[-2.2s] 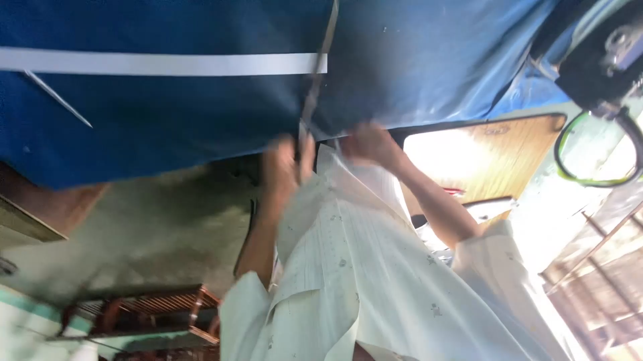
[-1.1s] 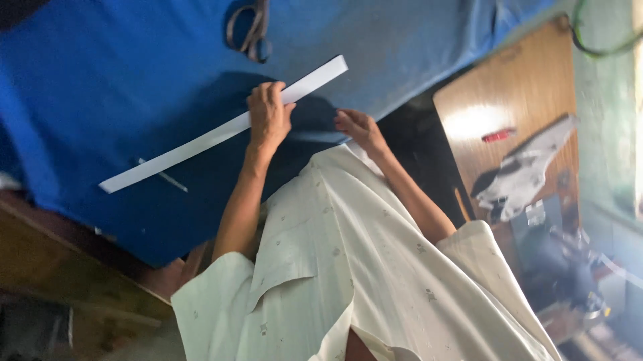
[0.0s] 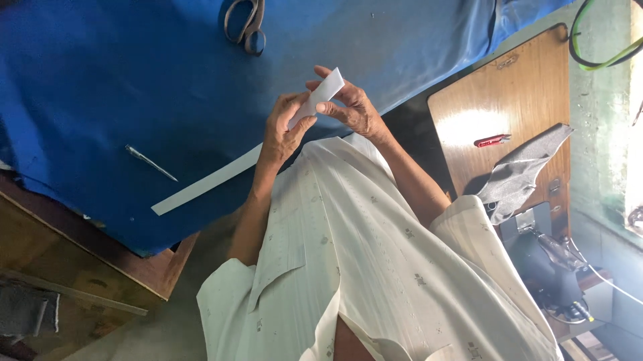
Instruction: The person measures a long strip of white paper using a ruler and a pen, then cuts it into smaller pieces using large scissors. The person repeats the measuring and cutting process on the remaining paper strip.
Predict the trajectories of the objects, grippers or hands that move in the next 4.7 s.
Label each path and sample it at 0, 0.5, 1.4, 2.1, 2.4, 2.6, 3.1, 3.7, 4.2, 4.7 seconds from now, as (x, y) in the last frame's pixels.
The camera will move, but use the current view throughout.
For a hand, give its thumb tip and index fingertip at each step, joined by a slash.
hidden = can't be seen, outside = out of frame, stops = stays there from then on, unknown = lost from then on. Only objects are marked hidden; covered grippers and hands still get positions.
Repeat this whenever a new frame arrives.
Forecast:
long white paper strip: (253, 157) (244, 173) (258, 180) (262, 178) (259, 183) (257, 185) (253, 187) (253, 186) (256, 189) (257, 192)
left hand: (313, 115)/(310, 93) (286, 103)/(287, 101) (318, 121)/(318, 118) (318, 120)/(318, 114) (313, 122)/(315, 121) (310, 127)/(310, 125) (298, 131)/(300, 131) (296, 133)/(300, 130) (293, 132)/(297, 131) (290, 132)/(294, 129)
right hand: (313, 110)/(315, 69) (321, 90)/(318, 66) (331, 118)/(347, 68) (325, 104)/(329, 88) (320, 105)/(321, 79) (317, 107)/(316, 93) (307, 115)/(302, 95) (303, 109)/(302, 106) (297, 131)/(297, 117) (297, 125)/(295, 116)

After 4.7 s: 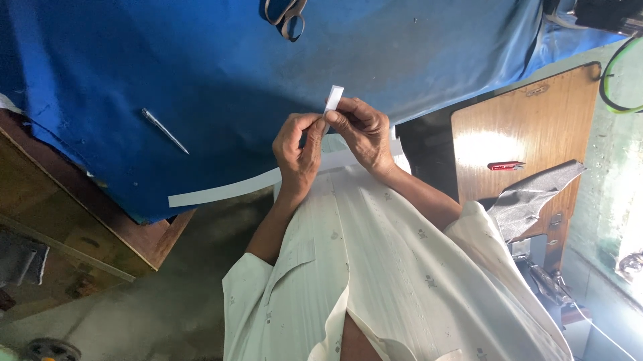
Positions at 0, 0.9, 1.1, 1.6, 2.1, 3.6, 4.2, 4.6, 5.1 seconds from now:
long white paper strip: (273, 176) (272, 179) (272, 179) (272, 177) (273, 177) (295, 162) (308, 161) (330, 154) (323, 152)
large tailor's scissors: (290, 12) (290, 12) (290, 12) (290, 12) (290, 12) (290, 12) outside (281, 17) (291, 100)
left hand: (321, 121)/(325, 119) (319, 120)/(322, 117) (318, 120)/(321, 118) (323, 121)/(327, 121) (319, 118)/(322, 121) (311, 86)/(312, 88) (295, 22)/outside (275, 65)/(273, 46) (294, 139)/(288, 154)
right hand: (328, 115)/(327, 107) (331, 106)/(328, 107) (331, 105)/(327, 105) (352, 86)/(338, 89) (325, 109)/(325, 98) (318, 112)/(315, 109) (340, 97)/(331, 95) (360, 98)/(354, 86) (349, 83)/(345, 81)

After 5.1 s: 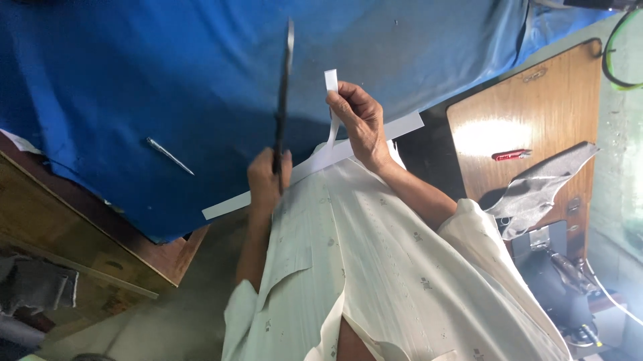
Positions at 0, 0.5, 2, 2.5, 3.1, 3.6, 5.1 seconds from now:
long white paper strip: (314, 163) (302, 154) (301, 153) (303, 154) (302, 151) (303, 151) (309, 150)
large tailor's scissors: (281, 115) (291, 133) (293, 124) (293, 124) (290, 120) stops
left hand: (290, 151)/(285, 166) (305, 176)/(303, 181) (307, 167)/(307, 173) (305, 167)/(306, 173) (303, 167)/(304, 171) (301, 164)/(303, 168) (297, 160)/(300, 162)
right hand: (332, 95)/(329, 92) (304, 97)/(300, 94) (299, 103)/(294, 102) (303, 99)/(295, 96) (300, 101)/(291, 95) (302, 97)/(295, 93) (307, 99)/(301, 86)

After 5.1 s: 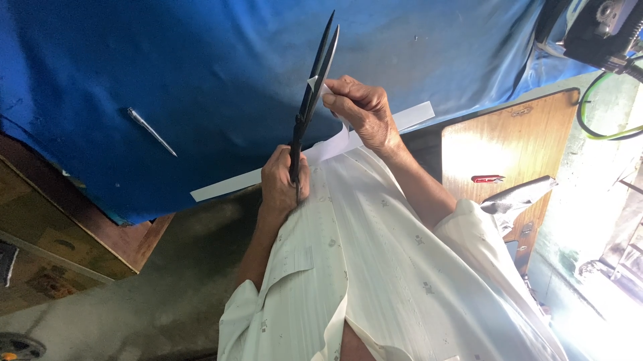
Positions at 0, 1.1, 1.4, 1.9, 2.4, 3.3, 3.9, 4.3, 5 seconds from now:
long white paper strip: (320, 152) (318, 147) (315, 148) (317, 162) (311, 179) (310, 199) (295, 186) (294, 182) (295, 177)
large tailor's scissors: (303, 114) (303, 111) (288, 104) (217, 61) (283, 95) (278, 135) (279, 159) (287, 151) (291, 148)
left hand: (301, 159)/(302, 161) (299, 154)/(302, 159) (292, 149)/(296, 159) (232, 110)/(233, 125) (310, 140)/(309, 146) (294, 176)/(291, 187) (284, 198)/(280, 198) (289, 192)/(286, 193) (289, 191)/(289, 192)
right hand: (327, 100)/(322, 85) (326, 94)/(321, 79) (333, 84)/(327, 74) (337, 97)/(341, 74) (328, 124)/(330, 126) (325, 146)/(321, 141) (309, 141)/(307, 137) stops

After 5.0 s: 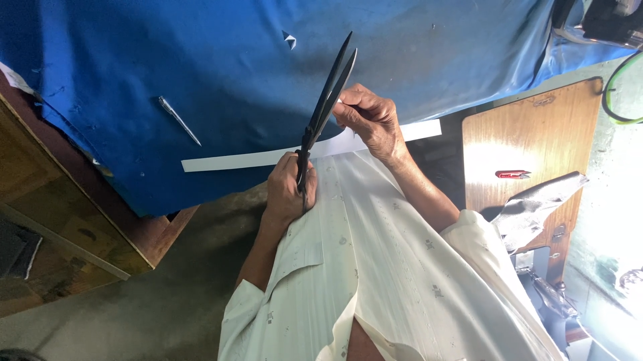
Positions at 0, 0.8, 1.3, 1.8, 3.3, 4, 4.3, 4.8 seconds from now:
long white paper strip: (320, 149) (321, 147) (322, 148) (321, 149) (321, 146) (320, 133) (322, 137) (319, 145)
large tailor's scissors: (314, 126) (316, 124) (317, 124) (315, 120) (315, 116) (242, 52) (233, 39) (238, 56)
left hand: (312, 170)/(311, 171) (312, 168)/(313, 168) (310, 167)/(313, 169) (307, 163)/(309, 167) (308, 161)/(308, 167) (255, 88)/(249, 112) (260, 73)/(243, 83) (301, 107)/(300, 96)
right hand: (336, 109)/(334, 104) (339, 105)/(337, 100) (340, 105)/(337, 96) (341, 101)/(339, 94) (341, 98)/(339, 85) (349, 85)/(344, 60) (357, 80)/(360, 84) (365, 89)/(361, 55)

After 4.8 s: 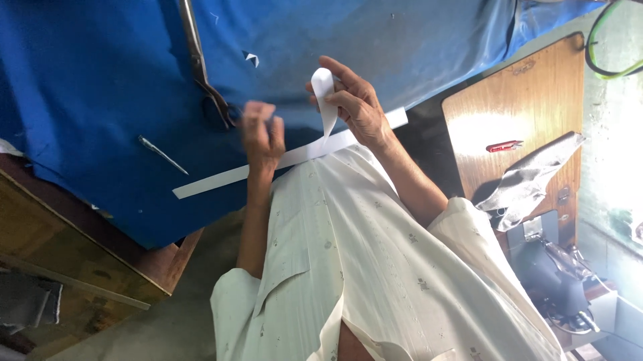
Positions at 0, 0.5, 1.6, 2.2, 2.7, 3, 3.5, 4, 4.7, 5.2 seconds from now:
long white paper strip: (299, 154) (307, 131) (210, 175) stops
silver pen: (163, 155) (163, 155) (165, 139) (127, 295) (154, 315) (221, 249) (228, 180) (283, 171) (291, 160) (301, 153)
long transparent ruler: hidden hidden hidden (104, 271) (117, 278) (224, 147) (413, 101) (407, 87) stops
left hand: (276, 119)/(273, 108) (299, 134)/(298, 139) (182, 134)/(172, 147) (134, 285)/(134, 294) (171, 305)/(171, 308) (237, 247)/(230, 245) (225, 171)/(237, 163) (289, 171)/(287, 157) (298, 159)/(294, 146) (309, 155)/(302, 142)
right hand: (329, 96)/(321, 60) (473, 80)/(478, 66) (339, 117)/(341, 114) (298, 155)/(286, 129) (292, 181)/(285, 172) (239, 239)/(224, 208) (350, 125)/(364, 119) (345, 110)/(360, 108) stops

